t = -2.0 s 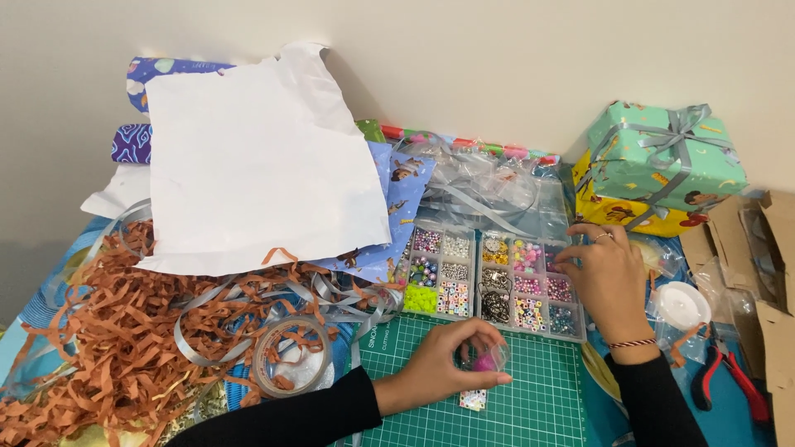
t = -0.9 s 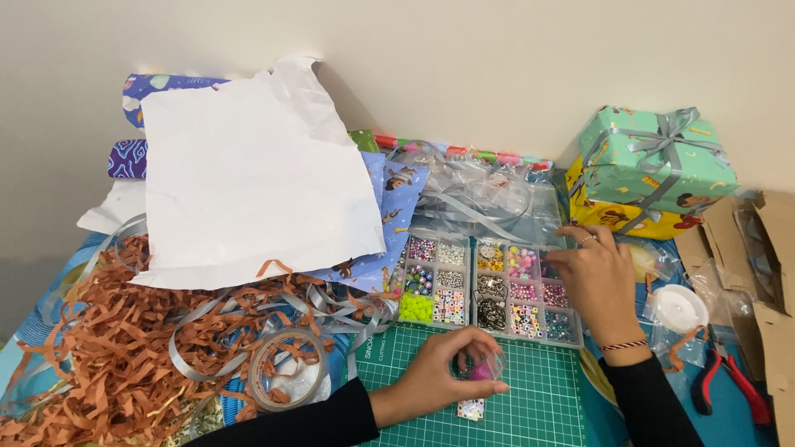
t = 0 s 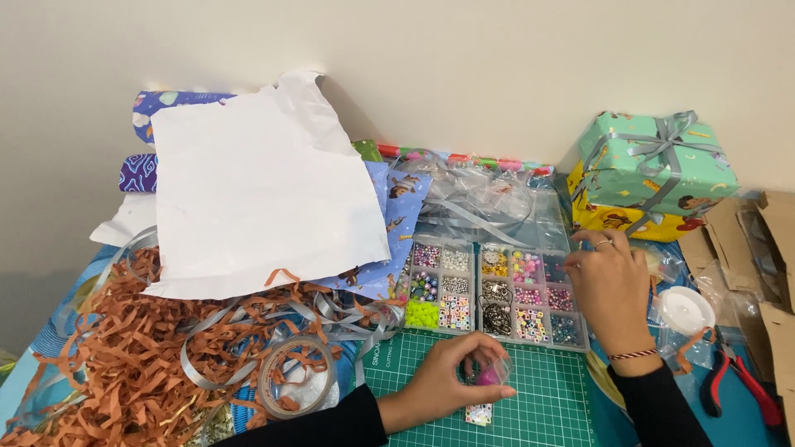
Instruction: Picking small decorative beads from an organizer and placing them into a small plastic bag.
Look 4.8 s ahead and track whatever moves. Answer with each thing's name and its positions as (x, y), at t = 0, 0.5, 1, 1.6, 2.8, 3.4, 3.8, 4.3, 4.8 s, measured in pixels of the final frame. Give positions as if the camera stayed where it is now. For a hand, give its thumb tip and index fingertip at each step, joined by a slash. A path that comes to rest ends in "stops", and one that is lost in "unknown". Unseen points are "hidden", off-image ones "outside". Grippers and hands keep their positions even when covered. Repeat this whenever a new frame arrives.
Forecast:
left hand: (509, 389)/(505, 358) (510, 390)/(506, 359) (510, 392)/(506, 360) (505, 376)/(501, 345) (504, 376)/(498, 349) (506, 373)/(499, 348) (508, 374)/(501, 351) (503, 373)/(499, 345) (505, 372)/(499, 341)
right hand: (570, 264)/(566, 266) (564, 264)/(563, 263) (564, 266)/(564, 267) (566, 269)/(566, 274) (573, 261)/(555, 269) (558, 269)/(546, 272) (550, 270)/(547, 274) (550, 271)/(547, 270) (499, 353)/(492, 344)

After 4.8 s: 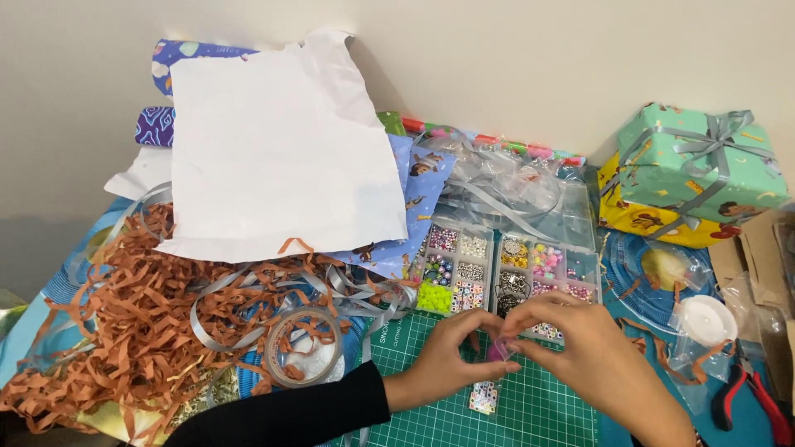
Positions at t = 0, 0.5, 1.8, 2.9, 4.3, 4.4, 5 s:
right hand: (511, 347)/(504, 337) (599, 273)/(582, 266) (591, 270)/(571, 269) (589, 265)/(579, 265) (581, 280)/(573, 287) (578, 281)/(572, 287) (594, 258)/(592, 263)

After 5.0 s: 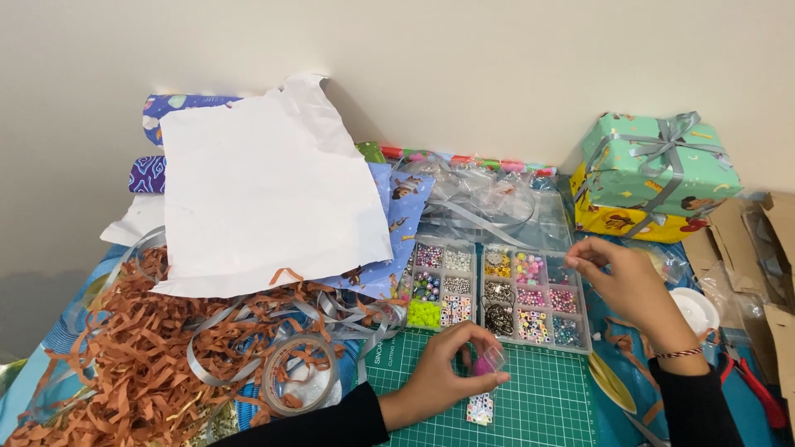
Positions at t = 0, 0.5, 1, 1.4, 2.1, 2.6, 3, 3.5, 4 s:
left hand: (504, 374)/(497, 350) (504, 377)/(496, 345) (504, 376)/(496, 348) (503, 375)/(496, 348) (504, 375)/(497, 348) (503, 375)/(497, 348) (505, 377)/(498, 345) (492, 357)/(499, 345) (482, 344)/(498, 319)
right hand: (569, 260)/(568, 265) (506, 350)/(507, 344) (571, 274)/(556, 273) (571, 276)/(550, 283) (555, 282)/(556, 287) (559, 266)/(558, 269) (505, 347)/(499, 348) (500, 343)/(493, 343) (489, 351)/(502, 364)

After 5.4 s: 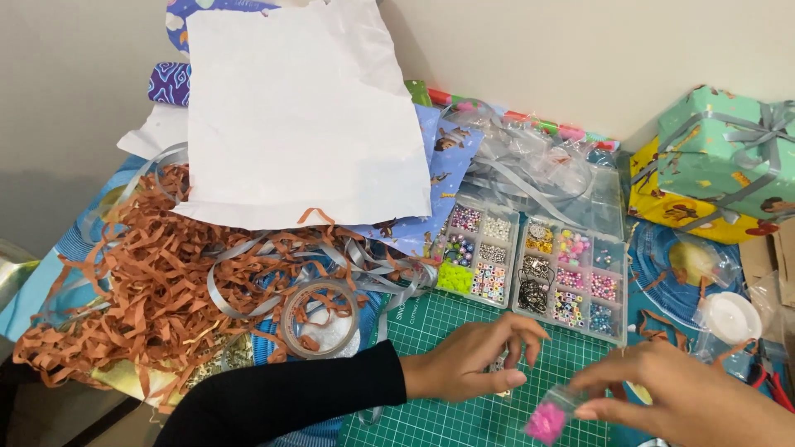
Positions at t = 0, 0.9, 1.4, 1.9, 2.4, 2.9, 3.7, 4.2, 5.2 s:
small plastic bag of pink beads: (550, 417) (533, 375) stops
small empty clear plastic bag: (750, 372) (750, 372) (750, 372) (750, 372) (750, 372) (750, 372) (570, 305) (522, 311) (524, 339)
white round spool of clear cord: (729, 318) (726, 315) (738, 308) stops
left hand: (522, 372)/(544, 335) (525, 345)/(524, 322) (527, 348)/(528, 329) (528, 348)/(528, 336) (529, 349)/(528, 340) (529, 348)/(527, 341) (537, 357)/(544, 302) (528, 329)/(528, 292) (533, 354)/(523, 281)
right hand: (581, 405)/(578, 397) (715, 352)/(695, 348) (719, 321)/(732, 299) (738, 298)/(718, 309) (711, 301)/(714, 307) (660, 314)/(675, 321) (566, 399)/(573, 300) (528, 423)/(528, 328) (559, 348)/(563, 347)

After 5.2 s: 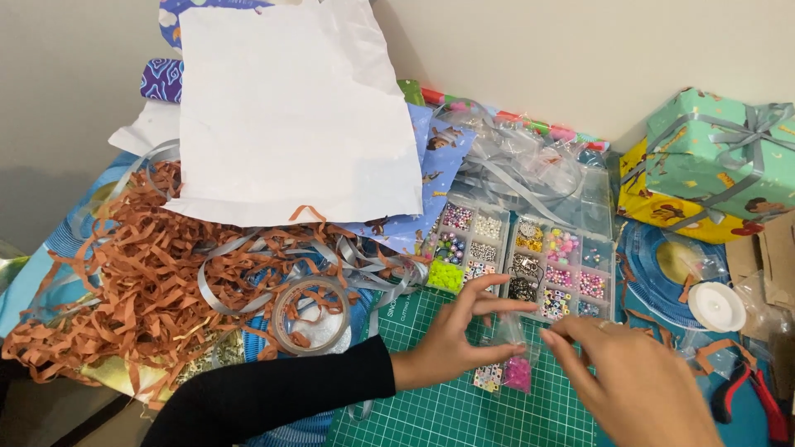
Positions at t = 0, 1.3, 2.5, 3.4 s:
small empty clear plastic bag: (508, 333) (514, 345) (509, 363) (515, 355)
left hand: (520, 349)/(510, 277) (527, 369)/(534, 326) (526, 386)/(539, 357) (525, 383)/(535, 346)
right hand: (546, 344)/(550, 343) (557, 354)/(553, 357) (546, 421)/(518, 367) (605, 351)/(573, 292)

